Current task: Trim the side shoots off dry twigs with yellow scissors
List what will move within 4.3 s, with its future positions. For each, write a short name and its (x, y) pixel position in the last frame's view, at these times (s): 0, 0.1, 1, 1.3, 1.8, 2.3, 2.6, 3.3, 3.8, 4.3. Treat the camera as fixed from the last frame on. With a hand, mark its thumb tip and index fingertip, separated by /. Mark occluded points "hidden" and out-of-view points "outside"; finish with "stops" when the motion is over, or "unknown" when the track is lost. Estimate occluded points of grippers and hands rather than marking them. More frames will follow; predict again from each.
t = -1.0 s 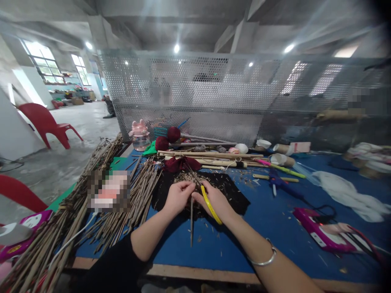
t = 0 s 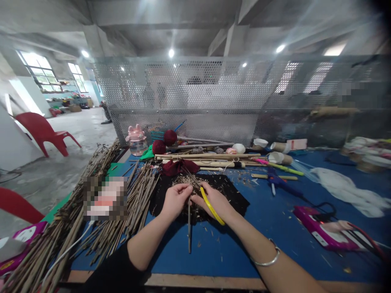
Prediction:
left hand: (195, 186)/(195, 188) (195, 186)/(195, 188) (195, 187)/(195, 188) (194, 186)/(195, 188) (191, 183)/(194, 187) (192, 184)/(192, 195) (193, 184)/(192, 194) (195, 186)/(194, 196) (192, 185)/(194, 192) (198, 189)/(198, 195)
right hand: (194, 197)/(197, 188) (194, 199)/(197, 187) (192, 196)/(195, 191) (193, 194)/(197, 193) (192, 200)/(197, 186) (189, 203)/(194, 183) (188, 203)/(194, 183) (192, 202)/(196, 191) (191, 202)/(196, 188) (194, 195)/(198, 186)

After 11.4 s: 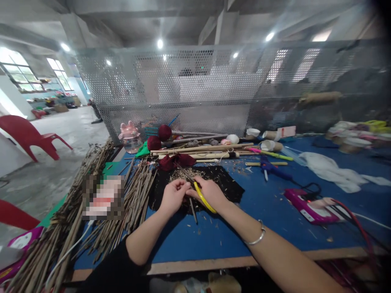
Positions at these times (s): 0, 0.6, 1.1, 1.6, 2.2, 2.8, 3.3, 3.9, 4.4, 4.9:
right hand: (189, 191)/(194, 182) (187, 196)/(192, 180) (188, 193)/(194, 182) (188, 190)/(193, 180) (187, 197)/(191, 175) (188, 192)/(194, 184) (187, 199)/(192, 177) (188, 192)/(192, 179) (189, 190)/(193, 181) (187, 197)/(193, 176)

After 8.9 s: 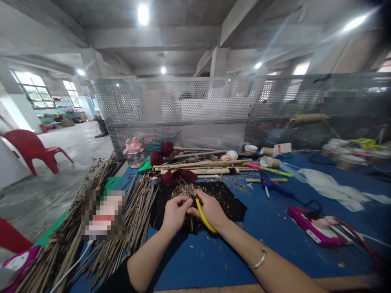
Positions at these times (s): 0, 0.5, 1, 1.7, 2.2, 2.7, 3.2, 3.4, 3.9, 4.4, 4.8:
dry brown twig: (192, 222) (191, 222) (190, 219) (195, 221) (192, 220) (191, 223) (193, 221) (192, 219) (189, 208) (190, 206) (187, 198)

